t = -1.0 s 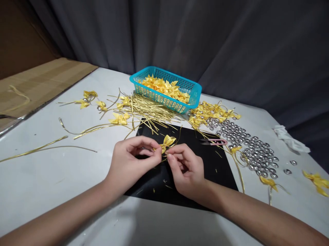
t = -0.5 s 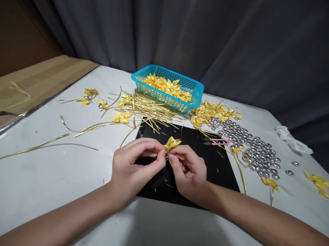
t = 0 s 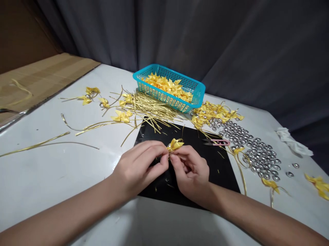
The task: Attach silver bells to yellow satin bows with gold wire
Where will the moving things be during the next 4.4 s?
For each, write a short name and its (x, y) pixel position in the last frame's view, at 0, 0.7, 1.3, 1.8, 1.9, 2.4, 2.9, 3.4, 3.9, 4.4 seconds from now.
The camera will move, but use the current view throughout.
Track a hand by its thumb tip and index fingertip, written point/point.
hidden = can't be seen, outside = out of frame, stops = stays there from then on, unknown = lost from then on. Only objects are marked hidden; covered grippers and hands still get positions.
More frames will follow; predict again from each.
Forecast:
yellow satin bow: (175, 145) (175, 144) (175, 145) (169, 138) (170, 140) (170, 138) (167, 136) (168, 138) (171, 141) (174, 143)
left hand: (165, 153)/(168, 157) (162, 151)/(168, 154) (163, 153)/(167, 155) (159, 147)/(163, 148) (160, 148)/(163, 149) (166, 152)/(170, 152) (158, 145)/(159, 145) (160, 144)/(162, 144) (162, 149)/(164, 151) (165, 150)/(168, 152)
right hand: (172, 155)/(171, 158) (170, 155)/(167, 158) (169, 156)/(167, 158) (168, 154)/(164, 156) (167, 154)/(163, 157) (169, 150)/(166, 154) (165, 152)/(165, 152) (165, 152)/(165, 153) (165, 151)/(165, 154) (168, 142)/(166, 145)

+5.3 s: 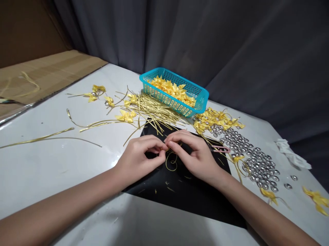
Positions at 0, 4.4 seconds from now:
gold wire strand: (171, 162) (197, 178)
right hand: (169, 142)/(167, 147) (229, 140)/(223, 158)

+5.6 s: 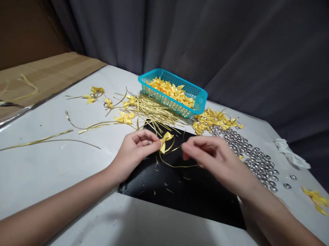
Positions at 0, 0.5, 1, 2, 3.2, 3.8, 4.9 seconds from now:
yellow satin bow: (165, 141) (162, 143) (167, 147) (169, 145) (161, 141) (166, 146) (164, 146)
gold wire strand: (176, 166) (179, 171) (183, 177) (162, 171) (172, 149) (171, 163) (165, 153)
left hand: (164, 142)/(159, 142) (163, 143)/(162, 137) (167, 146)/(158, 142) (167, 146)/(153, 147) (157, 145)/(138, 146) (160, 151)/(143, 151) (159, 150)/(142, 149)

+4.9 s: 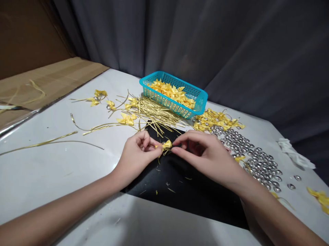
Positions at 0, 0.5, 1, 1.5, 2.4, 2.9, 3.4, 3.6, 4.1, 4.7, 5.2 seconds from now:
yellow satin bow: (166, 146) (165, 146) (167, 145) (163, 143) (179, 185) (170, 158) (167, 147) (168, 146) (169, 150) (171, 146) (170, 144)
gold wire strand: (167, 153) (165, 154) (163, 156) (180, 144) (180, 173) (180, 157) (177, 157) (177, 159) (169, 169) (166, 166) (165, 166)
left hand: (161, 150)/(144, 148) (161, 149)/(144, 148) (161, 152)/(146, 150) (158, 148)/(143, 146) (171, 186)/(169, 171) (167, 156)/(149, 148) (166, 146)/(145, 142) (165, 145)/(146, 143) (167, 148)/(150, 143) (169, 144)/(156, 143) (168, 145)/(152, 142)
right hand: (174, 148)/(174, 147) (166, 150)/(169, 155) (161, 153)/(165, 156) (200, 136)/(199, 140) (171, 160)/(168, 162) (185, 146)/(185, 150) (190, 160)/(188, 164) (191, 164)/(191, 171) (163, 158)/(172, 171) (159, 155)/(171, 164) (160, 154)/(170, 166)

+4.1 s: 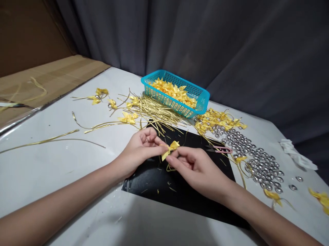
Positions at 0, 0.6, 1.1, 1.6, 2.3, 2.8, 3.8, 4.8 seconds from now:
yellow satin bow: (171, 149) (173, 145) (172, 143) (162, 133) (173, 157) (179, 173) (172, 148) (178, 174)
gold wire strand: (170, 168) (168, 165) (166, 165) (174, 147) (178, 168) (180, 158) (173, 156) (179, 161)
left hand: (169, 147)/(151, 142) (170, 143)/(157, 142) (170, 144)/(153, 141) (163, 135)/(142, 135) (173, 156)/(155, 150) (177, 172)/(161, 159) (171, 147)/(150, 144) (176, 172)/(160, 160)
right hand: (165, 157)/(174, 170) (161, 154)/(172, 164) (162, 153)/(171, 165) (182, 155)/(188, 164) (193, 173)/(195, 181) (181, 144)/(181, 146) (191, 174)/(185, 175) (182, 151)/(181, 153)

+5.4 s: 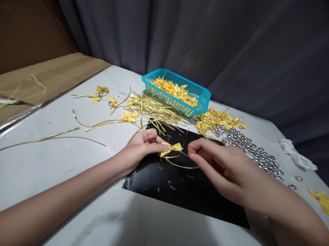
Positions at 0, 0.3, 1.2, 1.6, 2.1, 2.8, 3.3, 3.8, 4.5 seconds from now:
yellow satin bow: (171, 148) (173, 149) (174, 145) (174, 147) (177, 146) (176, 144) stops
gold wire strand: (180, 164) (169, 170) (169, 167) (169, 166) (169, 167) (168, 162) (168, 161) (171, 164) (169, 158)
left hand: (171, 147)/(150, 143) (172, 148)/(151, 144) (173, 149)/(156, 142) (172, 142)/(156, 142) (172, 146)/(158, 142) (172, 146)/(162, 140) (175, 147)/(165, 143) (176, 147)/(167, 144) (173, 144)/(159, 141)
right hand: (193, 157)/(192, 160) (178, 169)/(176, 174) (169, 155)/(169, 164) (170, 155)/(172, 166) (171, 156)/(174, 167) (171, 154)/(168, 160) (172, 154)/(170, 160) (173, 154)/(171, 161) (171, 155)/(168, 155)

